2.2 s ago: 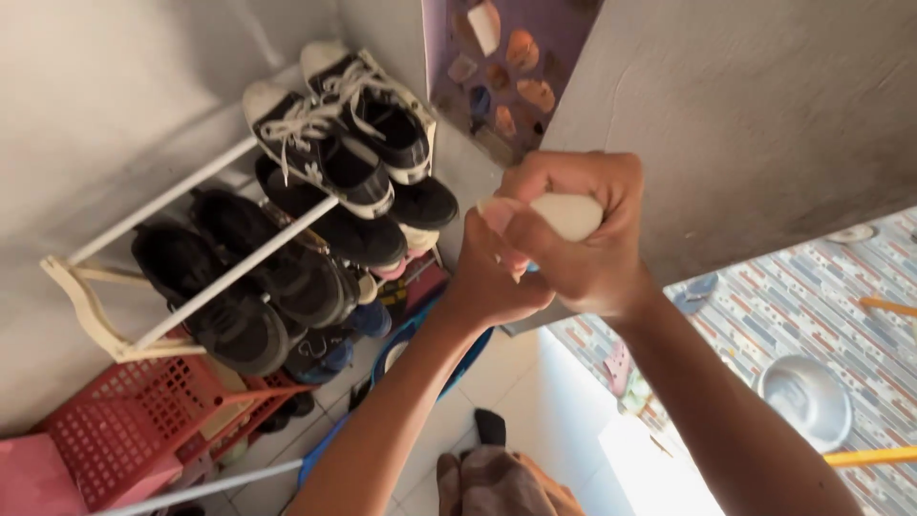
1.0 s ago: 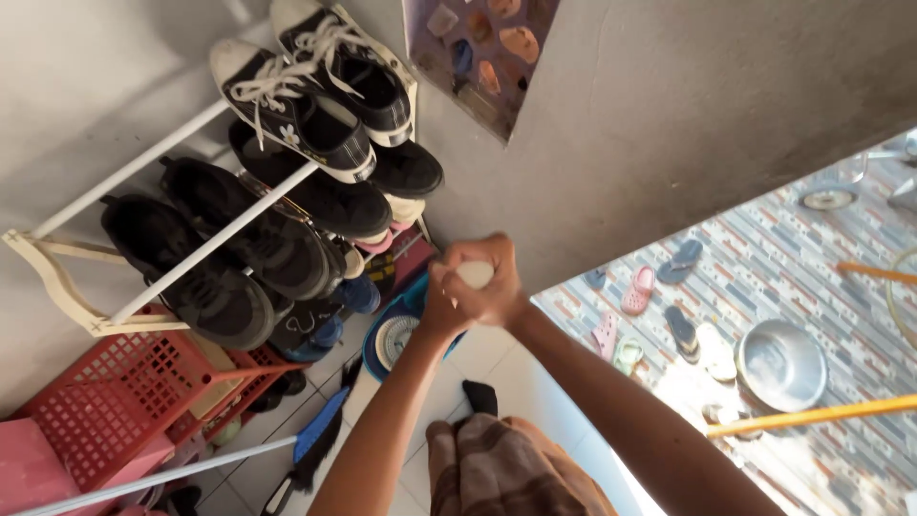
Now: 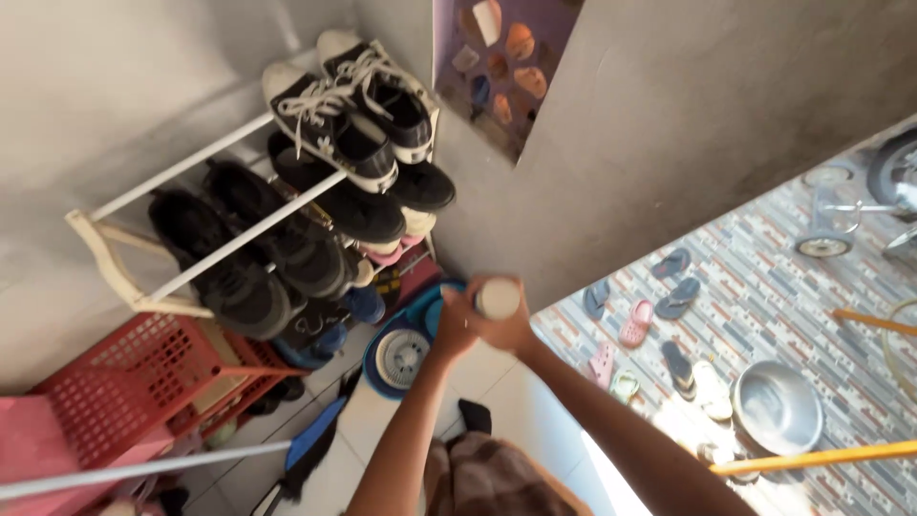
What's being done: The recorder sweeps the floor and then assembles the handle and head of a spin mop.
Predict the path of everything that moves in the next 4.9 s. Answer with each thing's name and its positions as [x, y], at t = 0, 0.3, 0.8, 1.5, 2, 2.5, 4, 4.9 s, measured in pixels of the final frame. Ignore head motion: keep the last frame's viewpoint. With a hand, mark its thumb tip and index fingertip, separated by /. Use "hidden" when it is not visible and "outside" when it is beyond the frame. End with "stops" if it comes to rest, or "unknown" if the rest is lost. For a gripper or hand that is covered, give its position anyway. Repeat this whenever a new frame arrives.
spin mop with blue and white handle: [490, 302] [486, 260] [462, 290] [458, 285] [472, 303] [484, 308] [382, 277] [431, 266]
left hand: [487, 311]/[485, 298] [481, 296]/[465, 303] [468, 295]/[468, 297] [462, 274]/[456, 277] [464, 295]/[467, 283] [480, 309]/[480, 303] [423, 313]/[428, 288] [446, 300]/[447, 285]
right hand: [446, 295]/[470, 312] [422, 252]/[457, 267] [405, 294]/[433, 313] [419, 260]/[435, 279] [445, 296]/[451, 310] [446, 298]/[463, 314] [375, 283]/[383, 267] [407, 258]/[411, 252]

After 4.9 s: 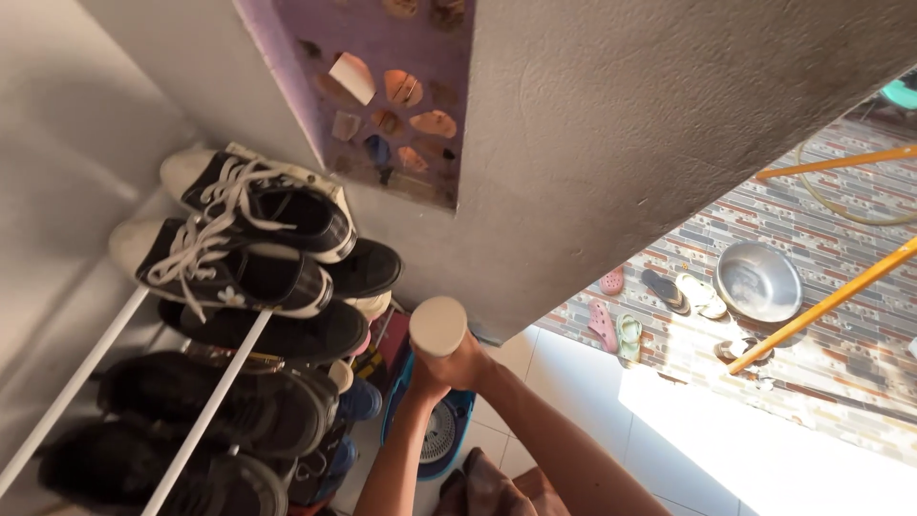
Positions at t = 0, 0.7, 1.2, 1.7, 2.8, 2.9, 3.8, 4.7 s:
spin mop with blue and white handle: [438, 337] [411, 296] [389, 255] [405, 241] [453, 369] [451, 356] [483, 277] [461, 333]
left hand: [469, 357]/[461, 342] [441, 345]/[438, 334] [425, 272]/[415, 256] [441, 265]/[428, 251] [470, 371]/[462, 360] [469, 366]/[461, 354] [497, 300]/[491, 304] [481, 351]/[469, 347]
right hand: [416, 349]/[416, 340] [388, 305]/[413, 334] [372, 281]/[390, 264] [386, 250]/[394, 244] [439, 388]/[439, 378] [436, 392]/[435, 377] [455, 307]/[465, 310] [435, 361]/[451, 370]

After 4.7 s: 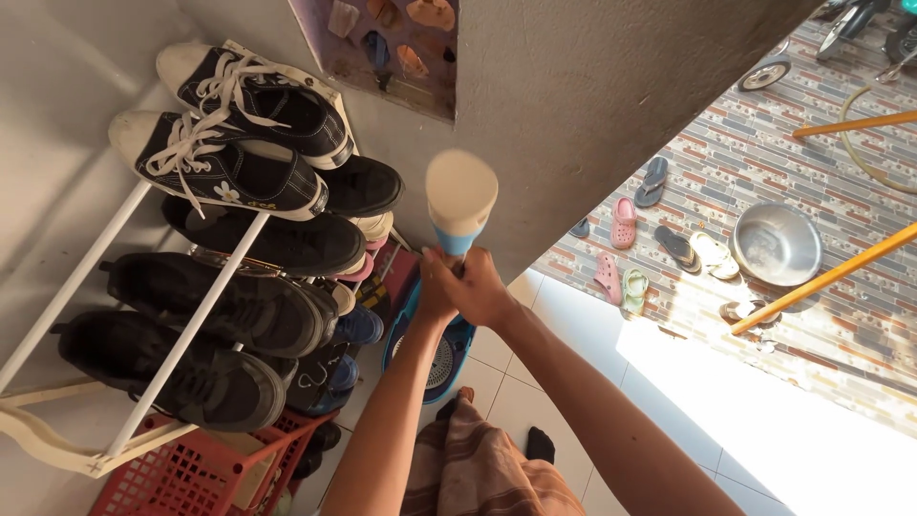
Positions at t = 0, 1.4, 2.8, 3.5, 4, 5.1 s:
spin mop with blue and white handle: [456, 241] [486, 331] [458, 184] [455, 196] [458, 203] [461, 182]
left hand: [476, 265]/[464, 260] [478, 313]/[479, 304] [500, 184]/[486, 217] [489, 205]/[481, 208] [493, 211]/[484, 218] [496, 192]/[484, 201]
right hand: [426, 258]/[442, 270] [454, 330]/[458, 330] [471, 262]/[459, 224] [462, 245]/[457, 230] [465, 245]/[461, 237] [480, 229]/[466, 216]

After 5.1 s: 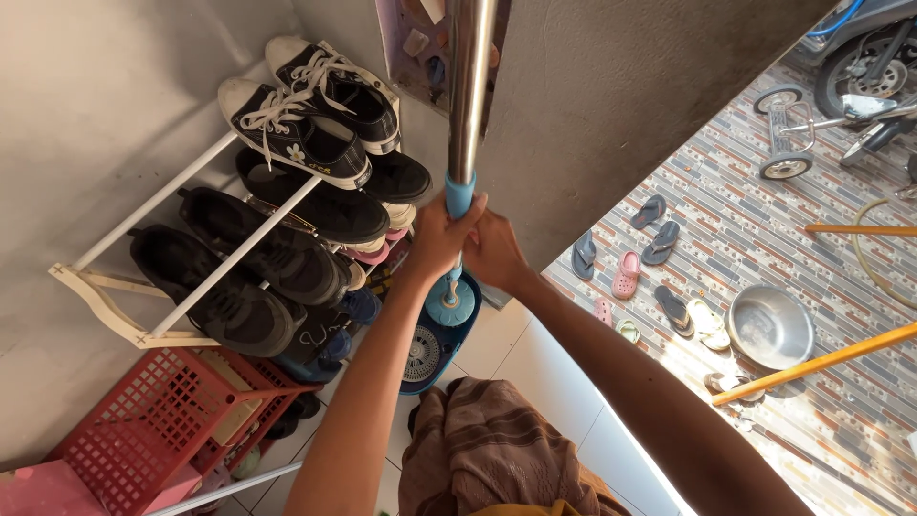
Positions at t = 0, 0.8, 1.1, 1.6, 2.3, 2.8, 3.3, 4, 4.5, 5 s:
spin mop with blue and white handle: [460, 189] [450, 189] [458, 198] [403, 168] [311, 299] [322, 335] [343, 370] [368, 360] [341, 348] [341, 337]
left hand: [484, 201]/[474, 208] [476, 200]/[464, 203] [485, 206]/[471, 214] [443, 167]/[431, 183] [343, 297]/[343, 309] [348, 338]/[351, 343] [366, 372]/[363, 364] [398, 357]/[388, 371] [370, 334]/[370, 332] [380, 350]/[374, 350]
right hand: [468, 232]/[459, 219] [450, 233]/[445, 214] [459, 238]/[455, 220] [411, 218]/[400, 166] [336, 337]/[313, 307] [348, 367]/[335, 350] [366, 392]/[353, 376] [389, 392]/[374, 361] [332, 389]/[276, 335] [248, 403]/[318, 405]

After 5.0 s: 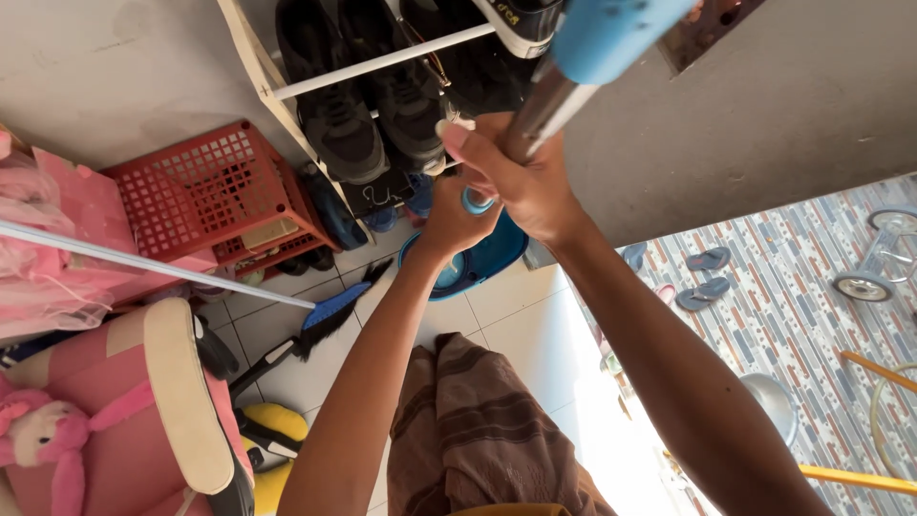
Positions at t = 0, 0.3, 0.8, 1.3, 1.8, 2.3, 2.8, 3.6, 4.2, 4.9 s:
spin mop with blue and white handle: [513, 151] [514, 167] [525, 166] [516, 145] [522, 144] [510, 178] [524, 233] [559, 183] [536, 205] [532, 197]
left hand: [507, 197]/[501, 195] [502, 200]/[490, 208] [486, 203]/[482, 198] [515, 188]/[503, 181] [520, 183]/[512, 166] [509, 210]/[500, 195] [516, 249]/[512, 234] [582, 218]/[567, 185] [548, 217]/[520, 175] [539, 215]/[524, 192]
right hand: [449, 134]/[497, 179] [462, 147]/[485, 184] [461, 168]/[475, 194] [470, 163]/[497, 186] [485, 155]/[493, 184] [468, 194]/[479, 207] [487, 224]/[489, 233] [524, 166]/[544, 158] [502, 204]/[520, 211] [486, 204]/[509, 210]

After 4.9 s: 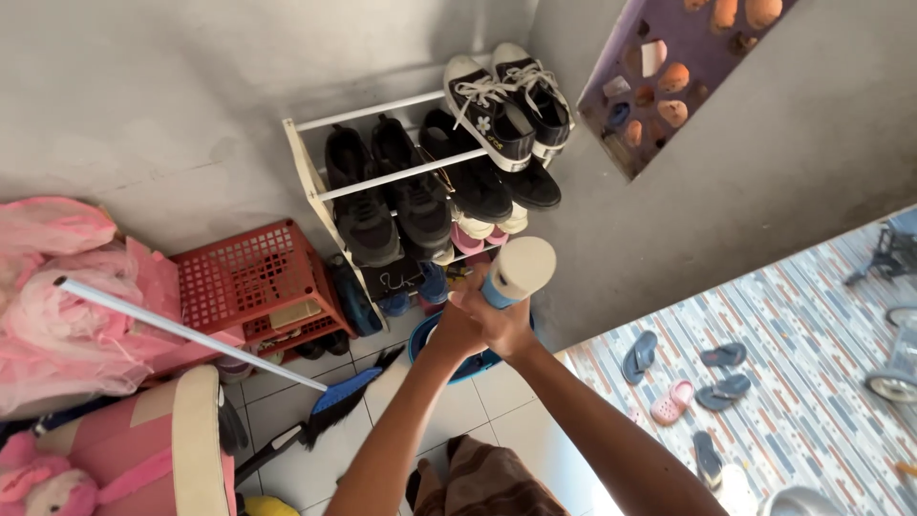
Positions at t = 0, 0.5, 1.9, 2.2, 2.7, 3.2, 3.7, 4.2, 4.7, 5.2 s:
spin mop with blue and white handle: [499, 291] [506, 310] [512, 289] [480, 264] [509, 225] [501, 236] [501, 269] [490, 307] [488, 312] [529, 296]
left hand: [510, 306]/[496, 287] [485, 321]/[491, 314] [492, 313]/[484, 317] [494, 297]/[482, 244] [498, 280]/[475, 292] [483, 291]/[473, 296] [485, 310]/[468, 317] [470, 330]/[464, 331] [479, 328]/[478, 321] [495, 321]/[477, 318]
right hand: [456, 298]/[475, 302] [464, 308]/[483, 317] [464, 283]/[489, 296] [438, 261]/[451, 267] [467, 237]/[474, 240] [447, 226]/[462, 247] [455, 266]/[472, 285] [442, 315]/[461, 318] [452, 313]/[468, 320] [485, 297]/[500, 307]

